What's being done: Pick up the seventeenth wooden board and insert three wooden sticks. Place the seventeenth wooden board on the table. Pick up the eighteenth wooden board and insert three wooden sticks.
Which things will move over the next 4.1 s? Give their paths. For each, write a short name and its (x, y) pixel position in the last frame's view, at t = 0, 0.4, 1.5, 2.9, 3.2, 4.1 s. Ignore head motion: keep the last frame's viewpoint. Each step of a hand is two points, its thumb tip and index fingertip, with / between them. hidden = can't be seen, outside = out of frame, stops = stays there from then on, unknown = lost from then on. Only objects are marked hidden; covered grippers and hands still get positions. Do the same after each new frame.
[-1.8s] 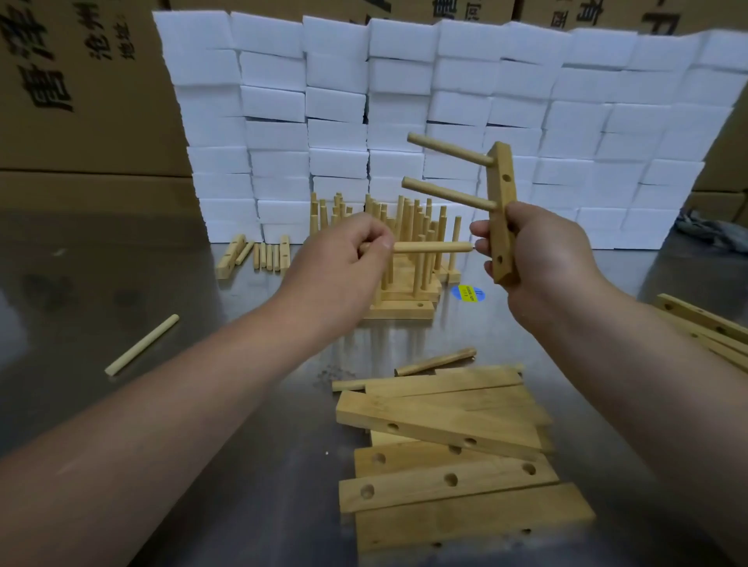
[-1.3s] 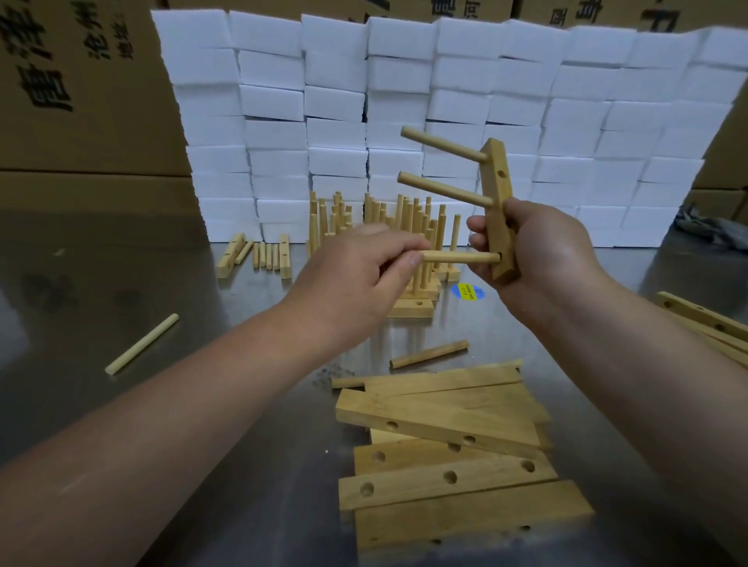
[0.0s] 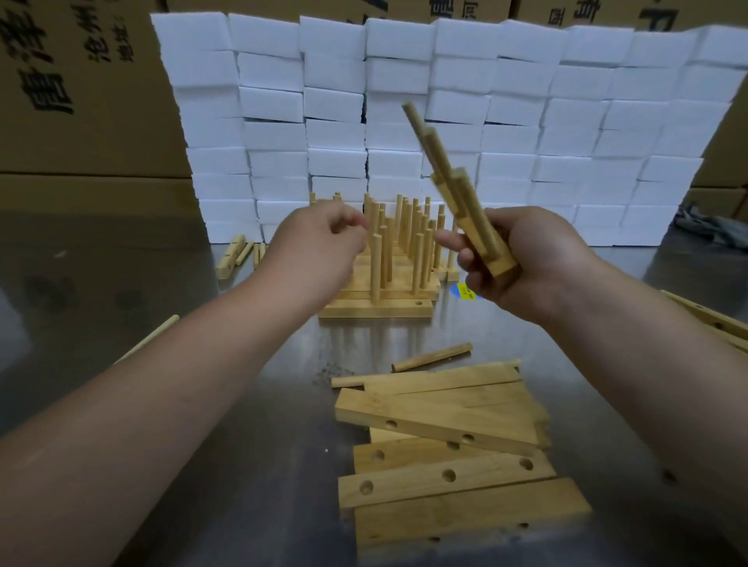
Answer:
wooden board with pegs: (477, 231) (426, 270) (384, 319) (383, 318) (383, 318) (381, 328)
light wooden stick: (477, 214) (498, 224) (432, 280) (430, 280) (430, 280) (430, 287)
light wooden stick: (353, 381) (353, 381) (353, 381) hidden (385, 372) (374, 369)
darker wooden stick: (431, 357) (431, 357) (431, 357) (416, 367) (416, 359) (430, 347)
left hand: (358, 220)/(376, 216) (373, 255)/(373, 216) (341, 315)/(317, 309) (382, 371)/(382, 373) (376, 369)/(370, 368) (331, 306)/(327, 310)
right hand: (472, 222)/(443, 222) (429, 253)/(399, 281) (431, 284)/(436, 292) (417, 354)/(409, 358) (418, 348)/(416, 349) (445, 319)/(421, 311)

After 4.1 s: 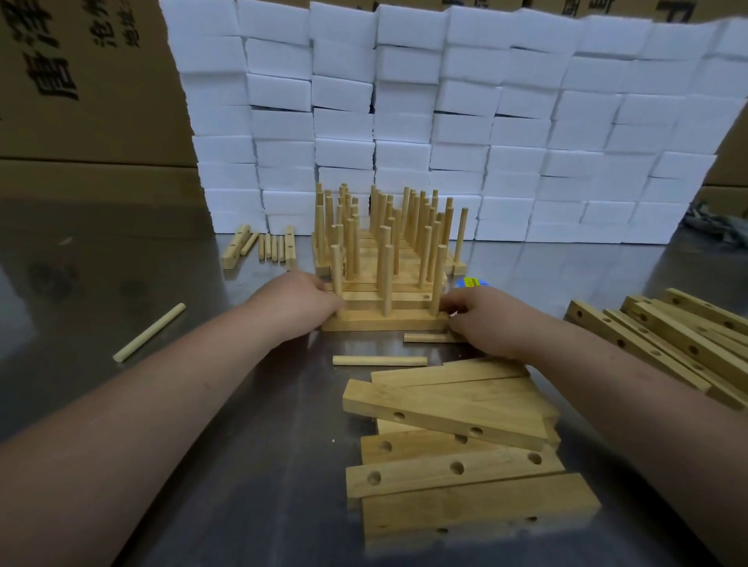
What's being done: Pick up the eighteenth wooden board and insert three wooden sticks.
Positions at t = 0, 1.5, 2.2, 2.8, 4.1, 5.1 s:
wooden board with pegs: (381, 303) (381, 303) (378, 302) (332, 201) (297, 234) (302, 241)
light wooden stick: (380, 361) (377, 355) (443, 210) (484, 184) (389, 256) (377, 287)
left hand: (338, 298)/(333, 301) (327, 303)/(345, 306) (335, 293)/(344, 297) (263, 152)/(284, 175) (232, 100)/(280, 137) (254, 84)/(294, 133)
right hand: (452, 313)/(427, 304) (395, 343)/(389, 355) (458, 195)/(456, 219) (502, 148)/(495, 170) (394, 220)/(383, 254) (360, 285)/(360, 302)

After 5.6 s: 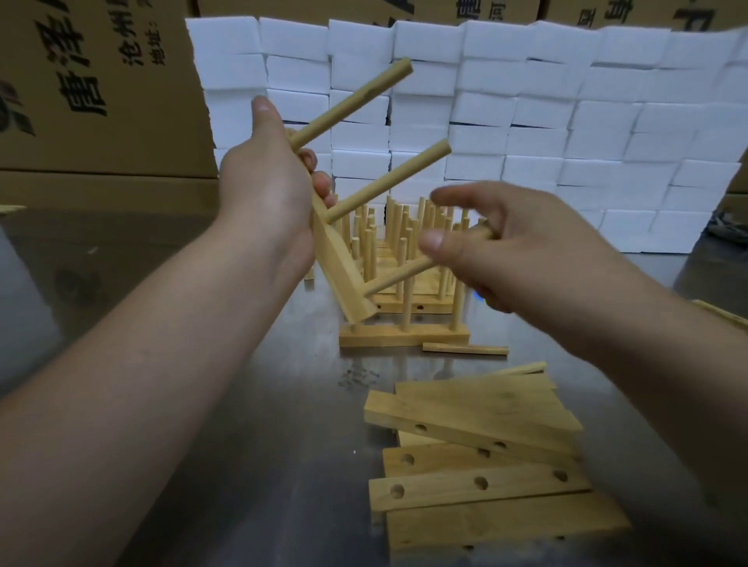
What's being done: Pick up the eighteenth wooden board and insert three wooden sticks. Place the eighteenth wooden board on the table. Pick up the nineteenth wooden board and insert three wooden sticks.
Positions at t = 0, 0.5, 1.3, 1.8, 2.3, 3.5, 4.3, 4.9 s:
wooden board with pegs: (404, 336) (404, 336) (404, 336) (404, 336) (404, 336) (404, 323) stops
wooden board with pegs: (330, 240) (365, 211) (396, 176) (411, 245) (406, 292) (407, 306) stops
wooden board with drilled holes: (471, 427) (471, 427) (471, 427) (471, 427) (471, 427) (471, 427) (476, 405) (404, 221)
light wooden stick: (459, 300) (459, 300) (459, 300) (459, 300) (459, 300) (452, 286) stops
light wooden stick: (423, 262) (463, 155) (505, 116) (468, 193) (455, 246) (446, 265) stops
darker wooden stick: (465, 350) (465, 350) (465, 350) (465, 350) (465, 350) (465, 350) (464, 286) (463, 202)
left hand: (260, 98)/(303, 137) (278, 156)/(314, 165) (303, 129)/(327, 139) (348, 226)/(347, 241) (343, 281)/(344, 291) (366, 318)/(332, 332) (458, 395)/(455, 387) (404, 200)/(429, 223)
right hand: (409, 220)/(409, 184) (436, 230)/(431, 244) (468, 198)/(465, 193) (478, 249)/(459, 246) (463, 261)/(449, 290) (456, 329)/(462, 341) (444, 301)/(447, 306) (471, 209)/(447, 197)

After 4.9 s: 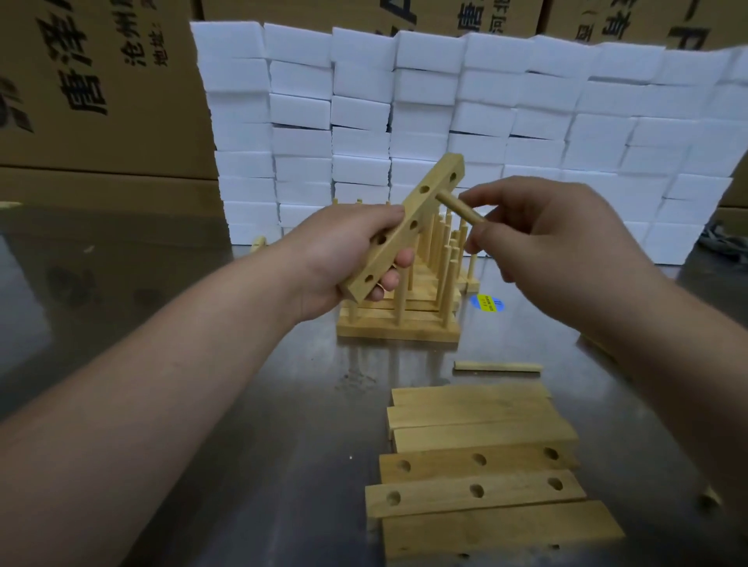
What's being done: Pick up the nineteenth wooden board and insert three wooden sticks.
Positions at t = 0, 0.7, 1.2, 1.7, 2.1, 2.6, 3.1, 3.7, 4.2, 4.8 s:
wooden board with drilled holes: (404, 228) (406, 241) (398, 247) (397, 267) (394, 271) (402, 255) (402, 245) (421, 255) (487, 211) (481, 217)
darker wooden stick: (465, 212) (466, 227) (476, 213) (477, 214) (481, 230) (475, 228) (498, 211) (405, 125) (471, 88) (445, 107)
left hand: (405, 207)/(429, 231) (420, 221)/(440, 213) (422, 229)/(434, 248) (422, 244)/(443, 209) (428, 222)/(448, 196) (433, 230)/(450, 189) (424, 210)/(428, 214) (412, 204)/(436, 236) (468, 349)/(477, 343) (456, 372)/(459, 363)
right hand: (471, 218)/(448, 206) (468, 223)/(451, 218) (484, 213)/(473, 216) (483, 211)/(477, 227) (471, 229)/(463, 234) (473, 217)/(468, 236) (529, 144)/(468, 196) (410, 256)/(382, 273) (486, 205)/(457, 225) (478, 209)/(452, 229)

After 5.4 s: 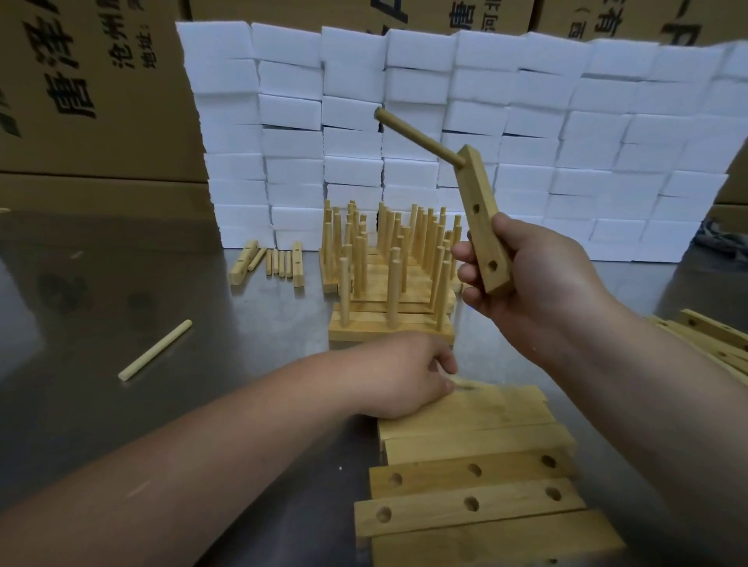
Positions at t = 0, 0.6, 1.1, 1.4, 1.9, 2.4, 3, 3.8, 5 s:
wooden board with drilled holes: (483, 220) (492, 226) (482, 229) (472, 232) (467, 239) (457, 251) (478, 246) (489, 253) (497, 259)
darker wooden stick: (420, 138) (429, 138) (411, 140) (391, 157) (387, 171) (382, 188) (415, 169) (448, 165) (467, 171)
light wooden stick: (470, 383) (424, 215) (427, 223) (420, 227) (430, 238) (425, 252) (421, 229) (444, 214) (459, 214)
light wooden stick: (155, 350) (155, 350) (155, 350) (155, 350) (155, 350) (155, 350) (155, 350) (341, 261) (452, 265)
left hand: (458, 368)/(460, 366) (418, 200)/(436, 216) (419, 215)/(434, 204) (432, 221)/(440, 210) (431, 215)/(431, 245) (423, 227)/(412, 270) (246, 271)/(219, 285) (332, 194)/(349, 186) (439, 251)/(456, 233)
right hand: (487, 216)/(461, 227) (497, 230)/(466, 226) (483, 214)/(450, 192) (475, 213)/(446, 195) (472, 224)/(445, 197) (460, 237)/(431, 214) (475, 235)/(459, 227) (486, 238)/(467, 245) (496, 247)/(485, 247)

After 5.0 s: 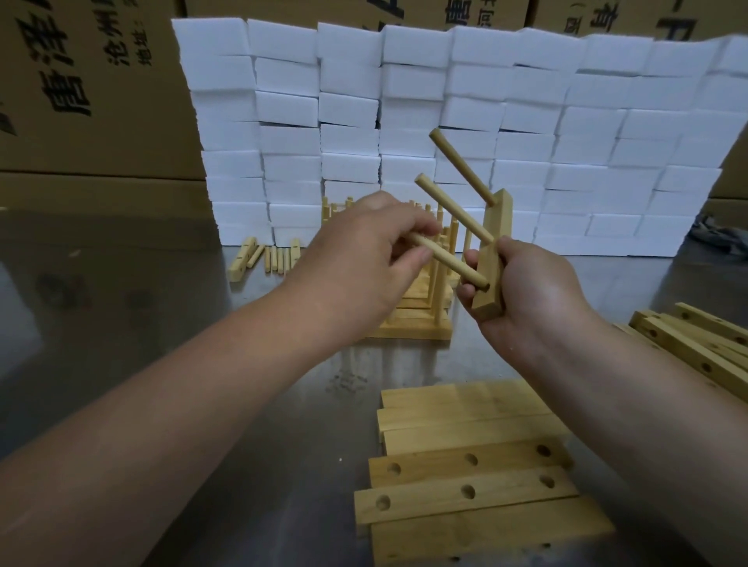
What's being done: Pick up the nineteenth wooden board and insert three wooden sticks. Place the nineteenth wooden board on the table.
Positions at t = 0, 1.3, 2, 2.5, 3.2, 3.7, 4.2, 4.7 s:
wooden board with drilled holes: (493, 254) (493, 240) (500, 228) (517, 215) (427, 307) (403, 346) (396, 341) (424, 338)
darker wooden stick: (463, 167) (446, 151) (441, 148) (491, 103) (348, 251) (346, 296) stops
light wooden stick: (455, 209) (442, 208) (442, 211) (518, 135) (411, 250) (400, 303) stops
light wooden stick: (446, 260) (444, 274) (447, 280) (570, 164) (480, 241) (454, 306) stops
left hand: (435, 246)/(452, 229) (456, 272)/(456, 272) (466, 265)/(434, 298) (366, 182)/(381, 155) (376, 315)/(363, 310) (365, 346)/(343, 338) (382, 311)/(338, 323) (459, 436)/(461, 369)
right hand: (492, 242)/(481, 242) (486, 234)/(469, 242) (500, 219)/(475, 231) (508, 206)/(475, 206) (478, 265)/(457, 277) (455, 319)/(452, 317) (453, 332)/(444, 338) (457, 321)/(445, 320)

